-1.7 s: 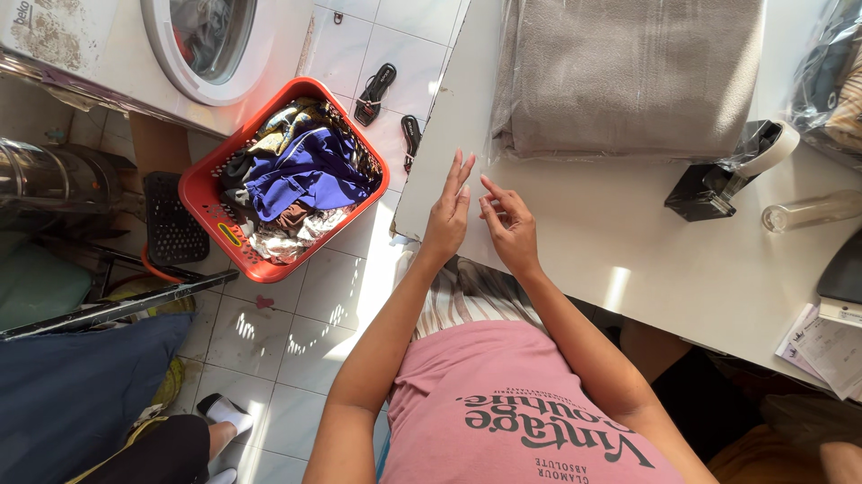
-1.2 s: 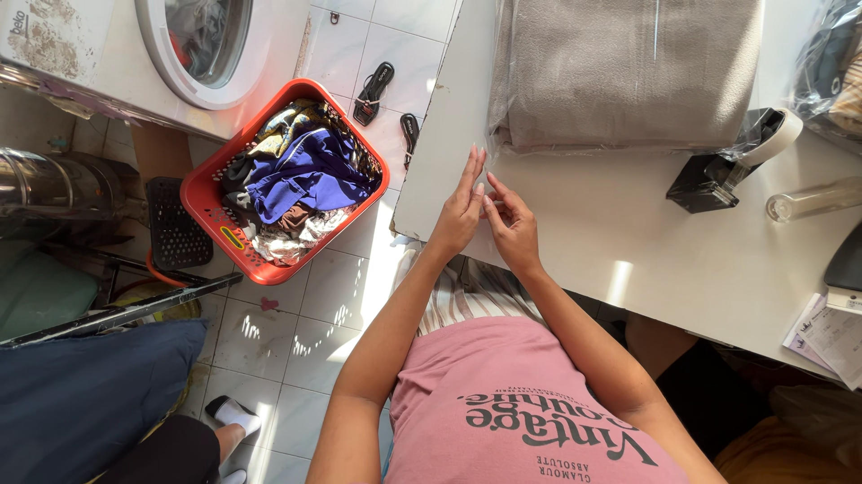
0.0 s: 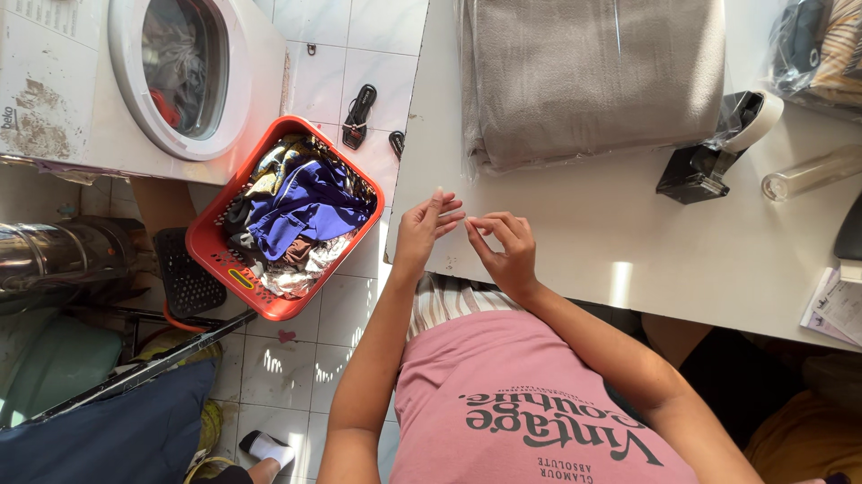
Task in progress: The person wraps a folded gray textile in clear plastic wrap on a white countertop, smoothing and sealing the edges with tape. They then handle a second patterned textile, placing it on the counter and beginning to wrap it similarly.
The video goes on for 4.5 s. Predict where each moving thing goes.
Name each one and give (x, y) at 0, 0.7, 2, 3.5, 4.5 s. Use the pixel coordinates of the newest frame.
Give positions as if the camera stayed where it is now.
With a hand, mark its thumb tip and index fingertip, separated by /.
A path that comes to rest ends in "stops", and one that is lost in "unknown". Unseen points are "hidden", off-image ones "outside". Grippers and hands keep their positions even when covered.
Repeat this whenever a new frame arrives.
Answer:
strip of clear tape: (465, 218) (459, 195) (443, 206) (451, 198) (463, 195)
left hand: (434, 195)/(450, 196) (445, 211)/(437, 174) (424, 204)/(434, 188) (442, 194)/(436, 177) (457, 183)/(437, 153)
right hand: (469, 227)/(474, 222) (469, 202)/(471, 197) (447, 213)/(447, 205) (459, 216)/(459, 208) (467, 215)/(465, 197)

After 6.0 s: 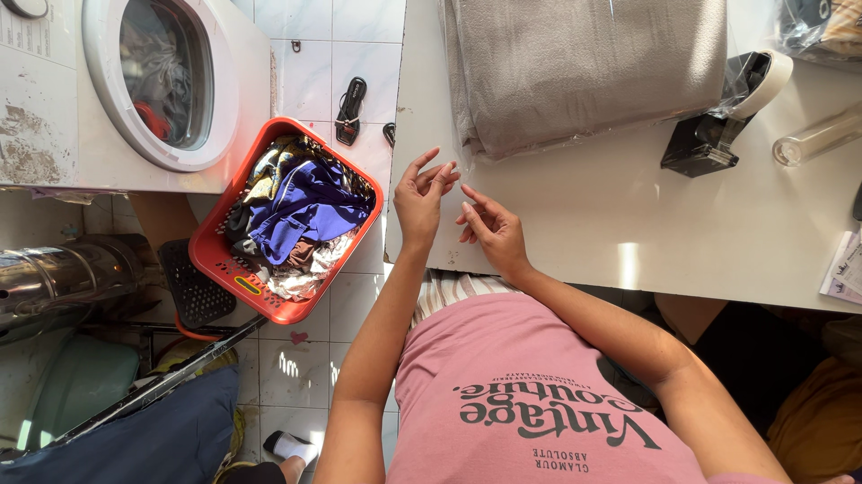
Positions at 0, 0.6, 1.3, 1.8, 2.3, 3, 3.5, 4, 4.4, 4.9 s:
folded gray textile in clear plastic: (586, 65) (586, 65) (585, 66) (585, 64) (586, 64) (582, 64) (583, 58) (580, 54) (573, 36) outside
strip of clear tape: (458, 179) (465, 175) (483, 167) (487, 165) (493, 162) (500, 159) hidden hidden hidden hidden
left hand: (445, 166)/(437, 149) (440, 157)/(444, 141) (456, 137)/(474, 135) (466, 134)/(463, 129) (471, 131)/(455, 126) (476, 128)/(461, 121) (488, 183)/(460, 102) (517, 164)/(527, 79) (507, 143)/(467, 29) (565, 134)/(561, 74)
right hand: (467, 211)/(462, 187) (471, 208)/(468, 185) (489, 188)/(494, 175) (491, 183)/(495, 182) (498, 175)/(500, 177) (507, 168)/(510, 167) (509, 153)/(548, 155) (550, 155)/(579, 146) (633, 150)/(662, 136) (611, 127)/(627, 63)

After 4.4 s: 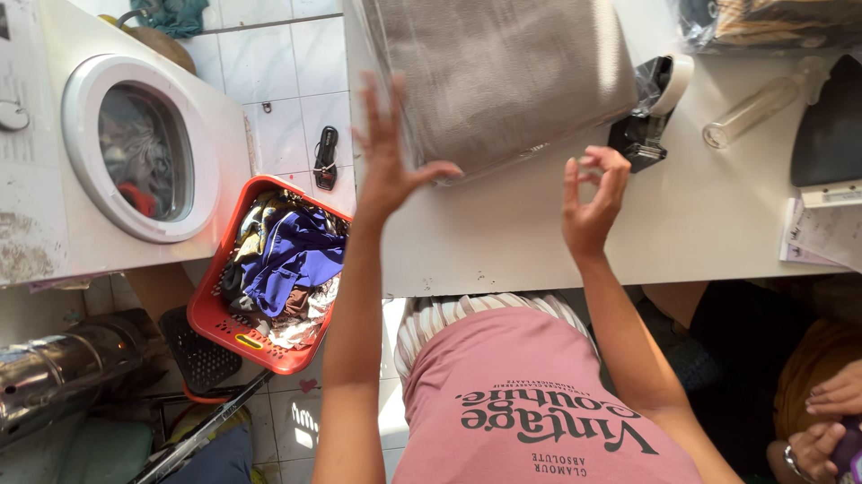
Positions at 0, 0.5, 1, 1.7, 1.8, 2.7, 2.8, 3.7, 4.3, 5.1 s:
folded gray textile in clear plastic: (496, 70) (479, 17) outside stops
black tape dispenser: (649, 113) (649, 113) (649, 113) (657, 100) (654, 102) (653, 105) (654, 105) (656, 103) (658, 102) (675, 97)
strip of clear tape: hidden hidden hidden hidden hidden (651, 161) (652, 160) (654, 156) (694, 146) (746, 84)
left hand: (453, 173)/(394, 84) (500, 158)/(484, 107) (578, 113)/(590, 74) (647, 144)/(661, 117) (642, 144)/(657, 119) (635, 146)/(644, 125) (635, 146)/(644, 125) (634, 149)/(644, 128) (630, 151)/(644, 128) (655, 154)/(669, 132)
right hand: (565, 162)/(586, 146) (548, 142)/(544, 87) (527, 116)/(528, 74) (676, 131)/(672, 138) (670, 134)/(667, 141) (653, 175)/(642, 189) (653, 173)/(637, 189) (654, 157)/(643, 183) (703, 160)/(683, 166) (707, 133)/(747, 93)

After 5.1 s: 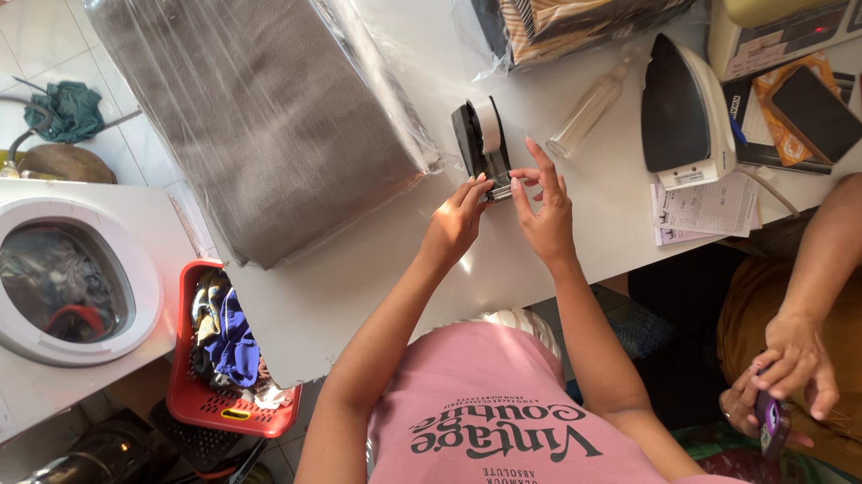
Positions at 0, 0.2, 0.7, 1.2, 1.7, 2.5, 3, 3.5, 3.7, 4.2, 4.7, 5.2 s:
black tape dispenser: (482, 148) (482, 149) (482, 149) (482, 149) (482, 149) (492, 146) (527, 118) (535, 117) stops
strip of clear tape: (531, 130) (546, 117) (545, 141) (544, 140) (541, 142) (559, 152) (571, 125) (463, 207) (448, 212) (470, 219) (550, 185) (551, 185)
left hand: (483, 204)/(486, 184) (486, 204)/(488, 182) (493, 193)/(494, 187) (498, 199)/(488, 205) (484, 220)/(501, 185) (501, 197)/(482, 165) (535, 175)/(532, 142) (434, 206)/(456, 198) (439, 212)/(442, 202) (463, 229)/(467, 223) (455, 203)/(455, 165) (472, 167)/(461, 167)
right hand: (514, 182)/(533, 141) (508, 180)/(541, 129) (509, 177)/(541, 146) (503, 184)/(541, 147) (509, 191)/(540, 150) (544, 186)/(555, 161) (560, 164)/(575, 135) (483, 212)/(472, 208) (462, 226)/(447, 219) (480, 227)/(479, 210) (528, 178)/(532, 176) (533, 181)/(536, 180)

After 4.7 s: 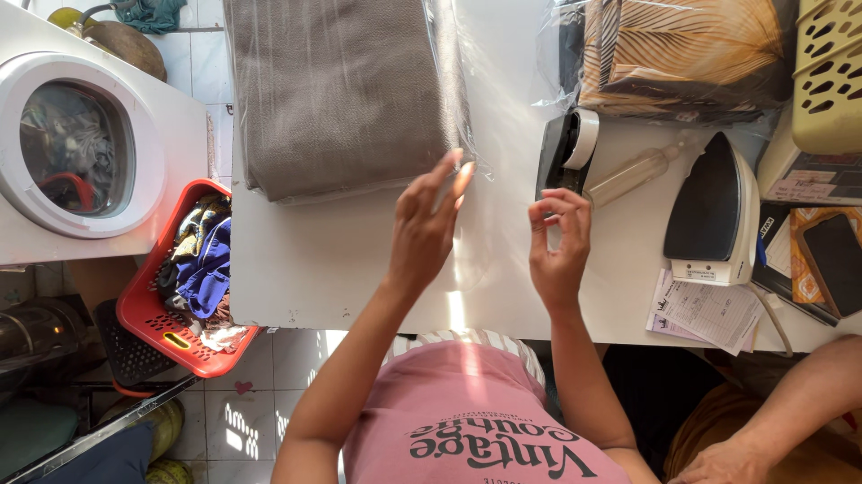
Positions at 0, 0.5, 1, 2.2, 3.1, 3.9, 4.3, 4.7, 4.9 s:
strip of clear tape: (550, 222) (551, 225) (515, 204) (493, 178) (474, 184) (467, 186) (451, 187) (442, 184) (436, 184)
left hand: (454, 206)/(466, 166) (486, 185)/(476, 181) (457, 203)/(452, 193) (504, 212)/(472, 184) (486, 212)/(459, 188) (465, 199)/(450, 198) (452, 204)/(411, 160) (438, 203)/(413, 161) (432, 199)/(414, 160)
right hand: (532, 208)/(536, 207) (536, 214)/(540, 214) (508, 209)/(511, 204) (490, 158)/(489, 153) (481, 162)/(501, 142) (501, 167)/(491, 161) (474, 150)/(419, 135) (476, 151)/(416, 143) (472, 156)/(420, 136)

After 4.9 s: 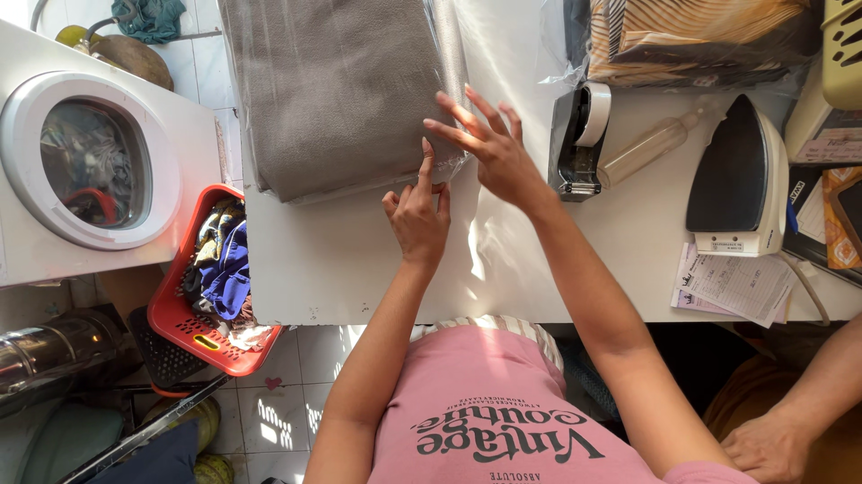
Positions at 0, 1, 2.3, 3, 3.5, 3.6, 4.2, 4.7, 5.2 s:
folded gray textile in clear plastic: (343, 62) (346, 65) (343, 59) (343, 51) (347, 61) (347, 61) (318, 54) (291, 24) (322, 71)
left hand: (447, 186)/(426, 148) (437, 180)/(423, 148) (425, 202)/(422, 154) (424, 197)/(422, 151) (428, 202)/(422, 153) (427, 211)/(421, 157) (284, 196)/(257, 179) (229, 78)/(189, 93) (274, 151)/(241, 155)
right hand: (485, 139)/(431, 123) (445, 207)/(464, 164) (440, 198)/(441, 161) (419, 197)/(419, 166) (420, 200)/(425, 167) (426, 205)/(425, 176) (500, 156)/(511, 130) (353, 46)/(412, 9) (394, 106)/(440, 70)

